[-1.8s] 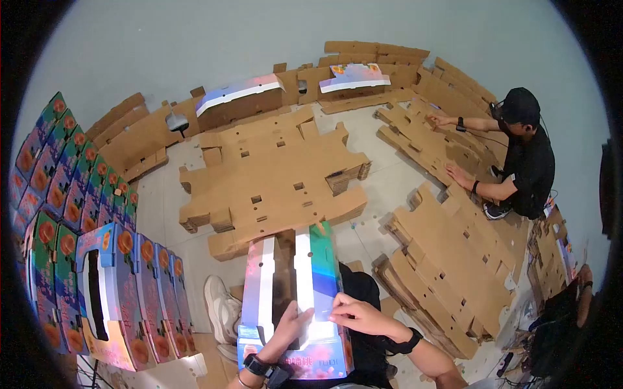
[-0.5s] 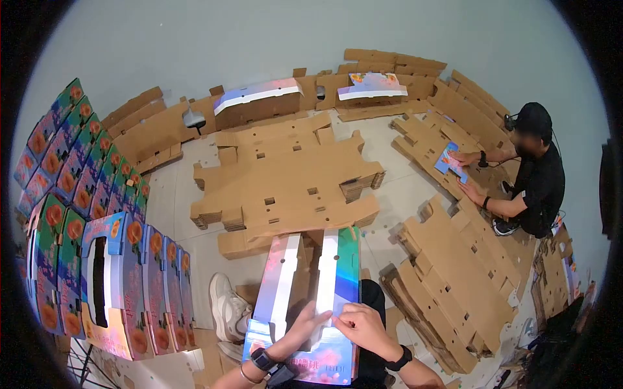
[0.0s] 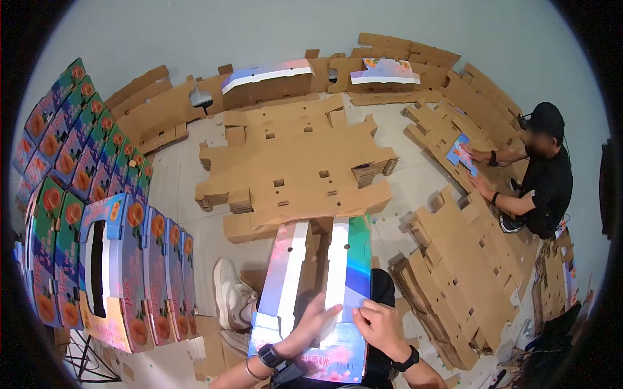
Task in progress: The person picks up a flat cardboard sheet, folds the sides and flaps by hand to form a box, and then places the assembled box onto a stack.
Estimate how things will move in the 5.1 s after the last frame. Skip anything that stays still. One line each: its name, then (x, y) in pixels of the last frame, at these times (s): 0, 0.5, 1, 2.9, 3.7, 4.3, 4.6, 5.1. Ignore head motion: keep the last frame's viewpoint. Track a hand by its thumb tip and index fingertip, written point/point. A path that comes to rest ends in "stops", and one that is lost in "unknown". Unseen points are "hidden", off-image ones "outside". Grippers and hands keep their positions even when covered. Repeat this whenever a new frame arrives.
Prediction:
colorful peach-print cardboard box: (314, 290) (308, 282) (309, 284) (314, 292) (308, 299) (333, 291) (346, 289) (354, 287)
left hand: (340, 306)/(339, 300) (335, 301)/(333, 294) (335, 302)/(334, 295) (175, 334)/(163, 315) (254, 323)/(255, 307) (276, 315)/(275, 295) (296, 317)/(289, 296) (308, 326)/(294, 296)
right hand: (353, 312)/(364, 320) (348, 305)/(357, 312) (347, 309)/(357, 314) (352, 310)/(363, 318) (352, 315)/(362, 323) (377, 318)/(385, 325) (375, 308)/(377, 303) (363, 321)/(367, 317)

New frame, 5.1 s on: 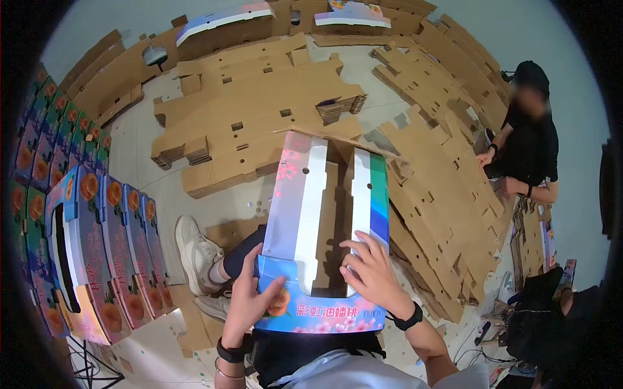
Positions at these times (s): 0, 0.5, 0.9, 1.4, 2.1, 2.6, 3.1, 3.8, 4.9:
colorful peach-print cardboard box: (327, 230) (344, 240) (349, 234) (355, 236) (338, 240) (327, 244) (289, 152) (253, 106) (252, 110)
left hand: (280, 282)/(260, 247) (286, 283)/(275, 254) (290, 274)/(301, 261) (328, 303)/(343, 279) (222, 284)/(231, 277) (181, 276)/(188, 245) (27, 168)/(30, 141) (234, 229)/(228, 212) (173, 176)/(175, 176)
right hand: (342, 271)/(346, 266) (359, 267)/(366, 272) (376, 267)/(374, 251) (376, 248)/(392, 216) (421, 262)/(418, 259) (435, 260)/(433, 256) (437, 156)/(422, 147) (270, 227)/(269, 224) (303, 220)/(296, 213)

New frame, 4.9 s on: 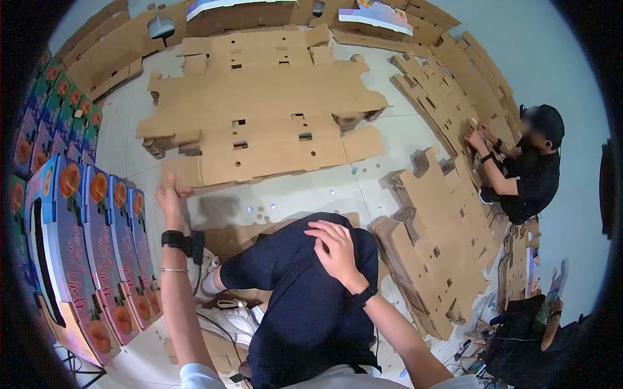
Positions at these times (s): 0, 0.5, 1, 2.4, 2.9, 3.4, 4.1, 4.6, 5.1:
colorful peach-print cardboard box: (58, 258) (58, 258) (55, 252) (314, 268) hidden hidden (311, 278) (336, 282) (323, 292)
left hand: (168, 171)/(169, 171) (169, 194)/(168, 194) (27, 235)/(25, 235) (232, 337)/(210, 337) unknown
right hand: (317, 241)/(310, 233) (318, 240)/(311, 233) (320, 246)/(313, 238) (336, 302)/(338, 280) unknown

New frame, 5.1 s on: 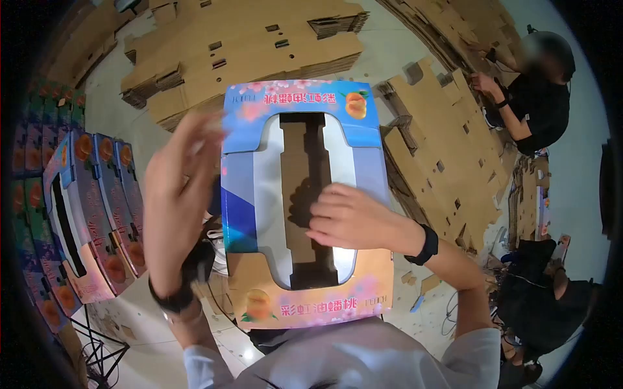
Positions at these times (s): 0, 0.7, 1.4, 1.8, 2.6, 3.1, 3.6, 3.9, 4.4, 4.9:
colorful peach-print cardboard box: (307, 202) (315, 208) (318, 202) (333, 195) (329, 193) (333, 195) (331, 192) (326, 192) (285, 184) (258, 189)
left hand: (220, 145)/(225, 123) (360, 112)/(360, 87) (335, 92)/(331, 69) (320, 90)/(303, 69) (319, 89)/(293, 78) (324, 92)/(295, 75) (319, 91)/(292, 75) (322, 91)/(292, 75) (217, 145)/(202, 121) (217, 242)/(203, 218)
right hand: (313, 237)/(332, 231) (376, 243)/(380, 240) (390, 232)/(406, 230) (409, 200)/(427, 197) (404, 205)/(430, 198) (405, 202)/(432, 192) (401, 195)/(420, 186) (329, 306)/(307, 270) (364, 280)/(341, 274) (351, 249)/(338, 244)

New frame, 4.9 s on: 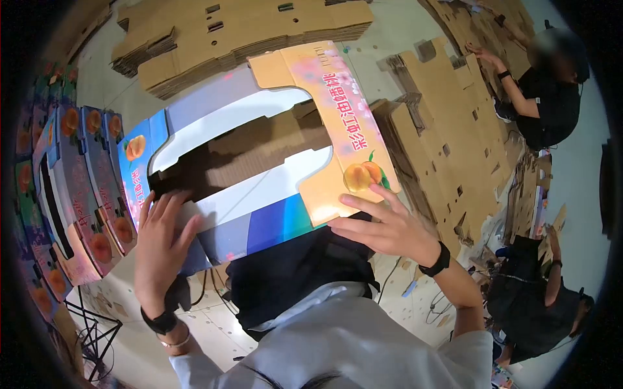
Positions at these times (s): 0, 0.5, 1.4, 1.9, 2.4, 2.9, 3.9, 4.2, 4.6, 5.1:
colorful peach-print cardboard box: (248, 160) (294, 176) (309, 168) (301, 163) (304, 160) (303, 159) (247, 158) (258, 174) (258, 161) (284, 167)
left hand: (201, 220)/(186, 193) (279, 245)/(258, 229) (269, 219)/(254, 212) (288, 207)/(276, 209) (292, 202)/(280, 205) (285, 196)/(272, 202) (331, 215)/(314, 176) (286, 183)/(311, 176) (255, 166)/(247, 150) (314, 201)/(301, 189)
right hand: (350, 233)/(337, 227) (394, 202)/(391, 186) (384, 241)/(393, 239) (327, 265)/(324, 248) (336, 268)/(338, 261) (321, 269)/(327, 258) (366, 214)/(360, 192) (342, 208)/(332, 171) (363, 191)/(349, 168) (349, 255)/(341, 238)

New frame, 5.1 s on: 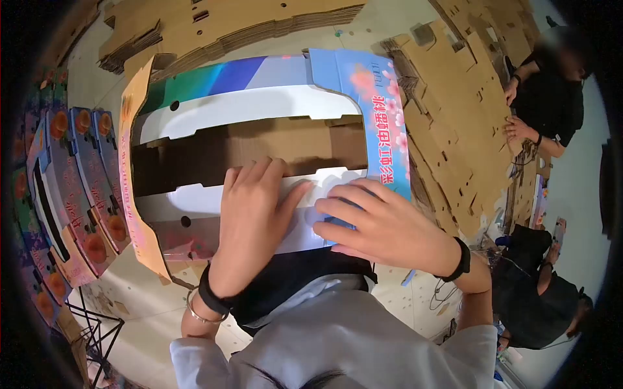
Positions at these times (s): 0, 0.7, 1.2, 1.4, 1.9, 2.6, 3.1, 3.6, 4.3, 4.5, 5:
colorful peach-print cardboard box: (268, 156) (279, 160) (276, 158) (274, 158) (274, 153) (285, 153) (292, 152) (281, 153) (258, 157) stops
left hand: (301, 191)/(287, 179) (350, 112)/(357, 57) (352, 110)/(355, 54) unknown
right hand: (341, 249)/(330, 231) (337, 250)/(330, 246) (329, 244)/(336, 235) (324, 249)/(334, 244) (324, 256)/(320, 244) (464, 190)/(452, 172) (497, 199)/(504, 186) (390, 28)/(388, 1) (314, 71)/(309, 56) (305, 72)/(301, 56) (300, 79)/(304, 54)

